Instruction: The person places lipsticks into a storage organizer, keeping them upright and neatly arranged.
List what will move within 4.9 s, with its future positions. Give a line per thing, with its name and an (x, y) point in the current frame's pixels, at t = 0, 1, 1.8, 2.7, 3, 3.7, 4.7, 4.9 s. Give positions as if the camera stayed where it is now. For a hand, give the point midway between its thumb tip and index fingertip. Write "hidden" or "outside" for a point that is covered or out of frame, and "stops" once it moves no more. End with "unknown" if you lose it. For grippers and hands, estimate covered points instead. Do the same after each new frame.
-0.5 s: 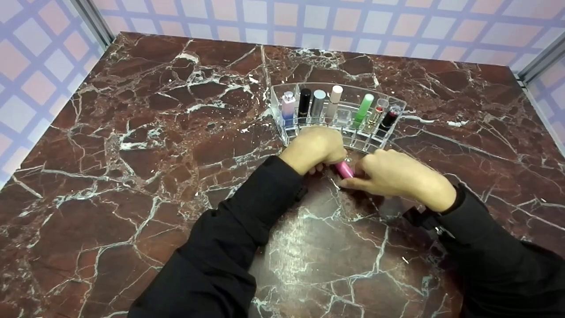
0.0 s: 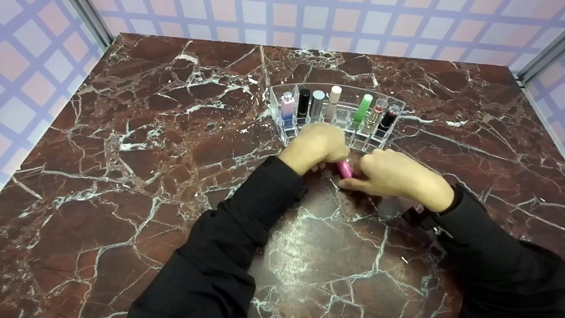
pink lipstick tube: (345, 169) (348, 160) (351, 142) (353, 123) (351, 113) hidden (353, 92) (354, 92)
left hand: (334, 153) (337, 139) (343, 120) (353, 103) (354, 92) (355, 88) (352, 92) (352, 92)
right hand: (351, 183) (351, 173) (352, 158) (347, 133) (342, 120) (348, 102) (346, 106) (346, 107)

